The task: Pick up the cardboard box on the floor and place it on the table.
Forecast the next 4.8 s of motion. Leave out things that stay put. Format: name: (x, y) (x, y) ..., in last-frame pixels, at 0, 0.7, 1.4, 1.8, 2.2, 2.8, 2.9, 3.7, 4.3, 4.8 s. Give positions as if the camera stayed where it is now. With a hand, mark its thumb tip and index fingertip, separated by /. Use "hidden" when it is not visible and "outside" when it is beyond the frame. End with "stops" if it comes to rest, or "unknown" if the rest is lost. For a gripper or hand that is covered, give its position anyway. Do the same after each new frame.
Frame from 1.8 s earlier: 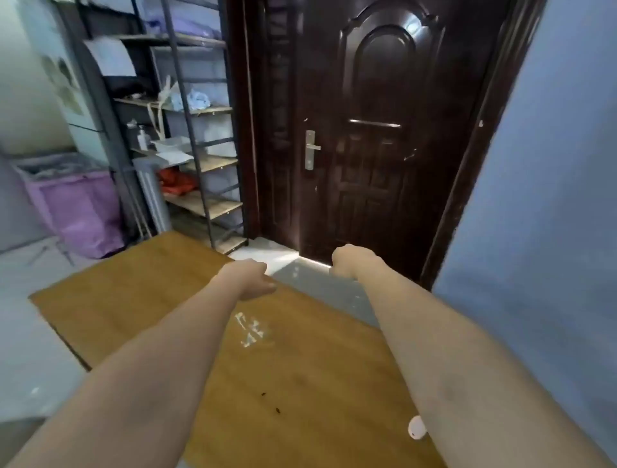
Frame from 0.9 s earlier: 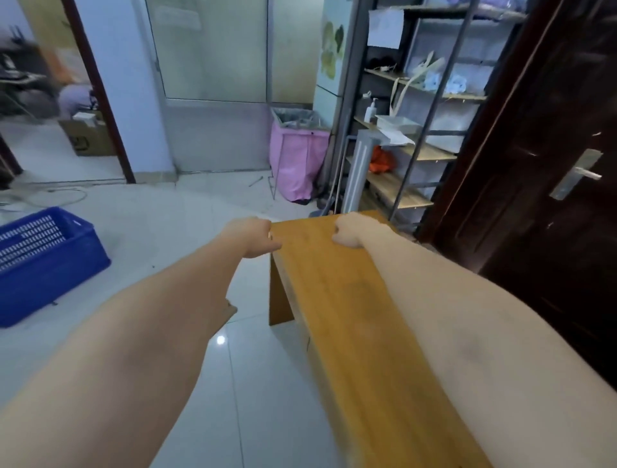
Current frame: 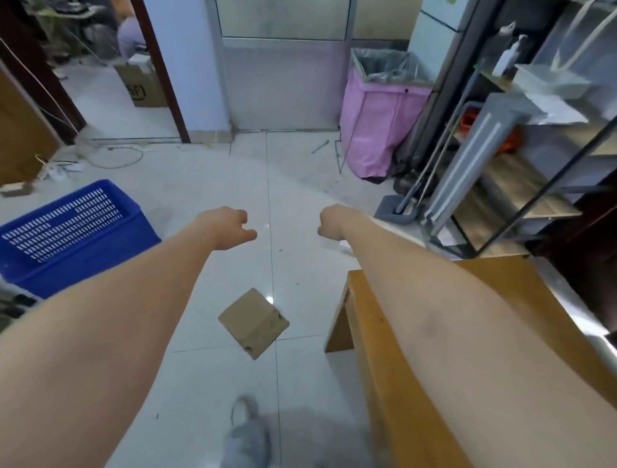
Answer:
brown cardboard box: (254, 323) (254, 323) (254, 323) (258, 323) (260, 292) (291, 85) (310, 58) hidden hidden hidden
left hand: (253, 228)/(243, 215) (233, 208)/(230, 205) (236, 312)/(229, 310) (244, 311)/(234, 309) (245, 278)/(239, 279) (265, 59)/(258, 70) (277, 33)/(267, 47) unknown
right hand: (326, 225)/(329, 228) (280, 232)/(283, 237) (276, 331)/(277, 330) (279, 327)/(287, 338) (286, 293)/(287, 298) (345, 81)/(344, 86) (368, 56)/(367, 64) unknown

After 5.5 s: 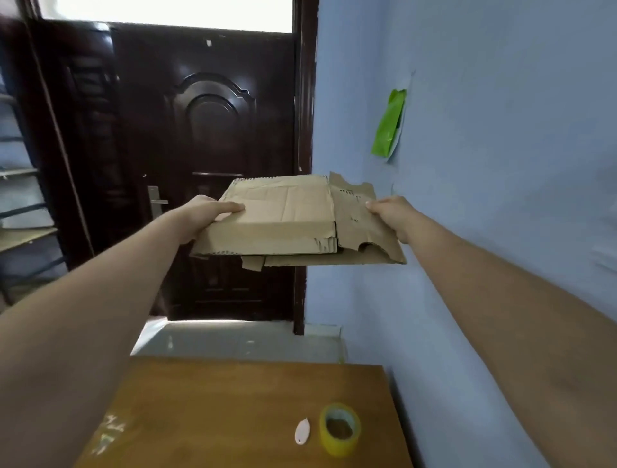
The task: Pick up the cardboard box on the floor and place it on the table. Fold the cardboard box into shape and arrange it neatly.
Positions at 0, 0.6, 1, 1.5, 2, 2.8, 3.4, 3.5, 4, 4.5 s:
brown cardboard box: (299, 220) (271, 281) (261, 377) (253, 376) (238, 383) (236, 408) (234, 406) (233, 406) (234, 404) (236, 399)
left hand: (245, 205)/(232, 214) (235, 279)/(224, 274) (220, 361)/(215, 367) (243, 365)/(240, 380) (171, 347)/(157, 362) (181, 367)/(186, 374) (201, 383)/(206, 383) (199, 386)/(209, 382) (209, 384)/(211, 367) (209, 378)/(212, 369)
right hand: (364, 204)/(367, 208) (323, 273)/(326, 271) (282, 339)/(276, 346) (277, 371)/(276, 368) (291, 373)/(284, 367) (283, 378)/(272, 379) (265, 393)/(285, 364) (264, 398)/(285, 363) (260, 403)/(278, 366) (258, 388)/(272, 369)

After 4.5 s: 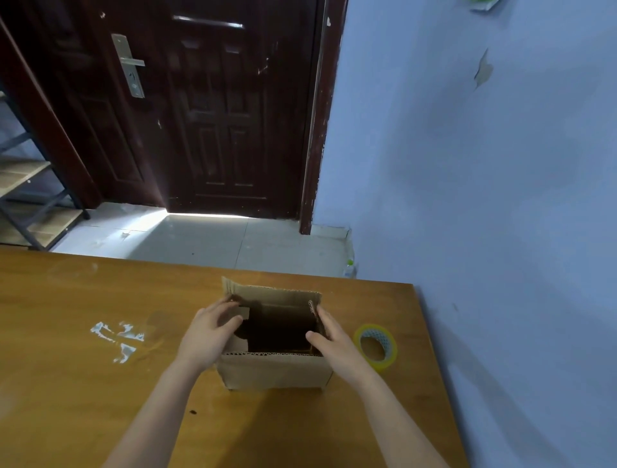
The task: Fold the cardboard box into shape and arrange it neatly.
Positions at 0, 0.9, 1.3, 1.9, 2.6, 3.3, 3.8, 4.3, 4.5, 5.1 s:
brown cardboard box: (275, 336) (273, 342) (273, 347) (271, 349) (270, 347) (267, 321) (270, 345) (263, 378) stops
left hand: (240, 312)/(239, 298) (248, 361)/(247, 329) (253, 356)/(228, 301) (235, 334)/(243, 323) (227, 298)/(229, 305) (217, 321)/(208, 299) (229, 381)/(215, 351) (206, 354)/(200, 364) (214, 329)/(207, 325) (212, 353)/(219, 322)
right hand: (303, 329)/(313, 302) (300, 334)/(322, 291) (297, 345)/(309, 308) (303, 339)/(315, 312) (310, 319)/(313, 309) (312, 326)/(320, 298) (305, 371)/(318, 340) (311, 369)/(320, 348) (302, 328)/(312, 310) (311, 333)/(309, 319)

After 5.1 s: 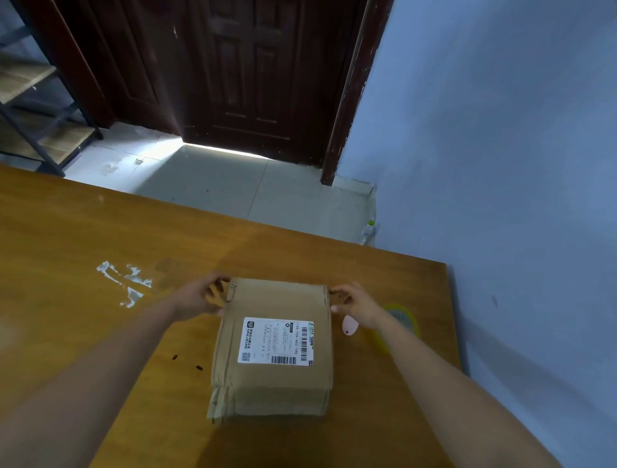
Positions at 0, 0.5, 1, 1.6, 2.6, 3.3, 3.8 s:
brown cardboard box: (275, 347) (287, 368) (283, 355) (271, 360) (286, 347) (284, 348) (279, 349)
left hand: (222, 314)/(231, 281) (230, 325)/(211, 331) (220, 341)/(214, 339) (214, 332)/(193, 319) (273, 353)/(286, 310) (289, 340)/(271, 336) (293, 344)/(276, 319)
right hand: (330, 308)/(329, 290) (339, 305)/(349, 314) (334, 323)/(330, 325) (332, 326)/(331, 329) (354, 312)/(353, 305) (321, 322)/(322, 299) (375, 340)/(379, 335)

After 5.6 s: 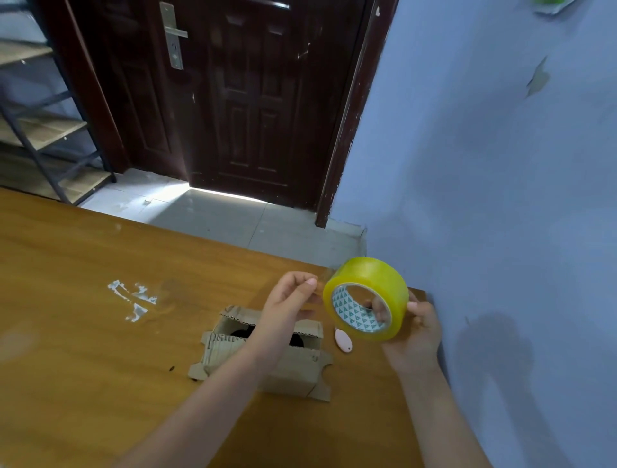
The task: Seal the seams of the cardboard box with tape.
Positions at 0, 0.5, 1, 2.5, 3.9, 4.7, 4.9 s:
brown cardboard box: (270, 359) (270, 359) (270, 359) (270, 359) (270, 348) stops
yellow packing tape roll: hidden (357, 306) (328, 325) (348, 300) (362, 349) (337, 349) (334, 351)
left hand: (312, 283)/(319, 286) (309, 284)/(309, 281) (261, 296)/(278, 308) (255, 291)/(263, 304) (230, 318)/(238, 328) (225, 320)/(221, 323) (226, 321)/(220, 325)

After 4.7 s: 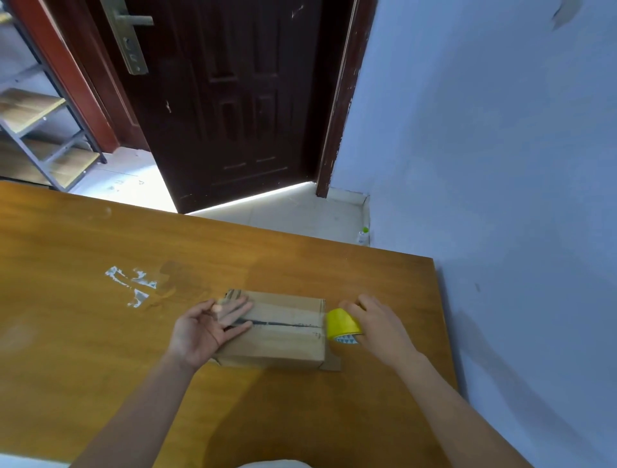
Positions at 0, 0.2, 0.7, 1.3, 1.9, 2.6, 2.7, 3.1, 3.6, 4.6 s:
yellow packing tape roll: (344, 325) (342, 327) (340, 329) (339, 329) (352, 326) (361, 317) (360, 317) (359, 315) (364, 322) (342, 321)
left hand: (224, 305)/(222, 307) (225, 307)/(221, 310) (212, 303)/(220, 310) (208, 304)/(219, 314) (221, 308)/(224, 309) (213, 305)/(214, 312) (214, 304)/(214, 310) (216, 306)/(215, 308) (217, 306)/(231, 304) (210, 305)/(210, 306)
right hand: (354, 336)/(338, 303) (364, 365)/(341, 322) (369, 361)/(341, 324) (367, 361)/(340, 322) (367, 337)/(353, 307) (371, 319)/(360, 281) (374, 317)/(358, 281) (371, 317)/(357, 284) (377, 330)/(358, 295) (356, 330)/(336, 299)

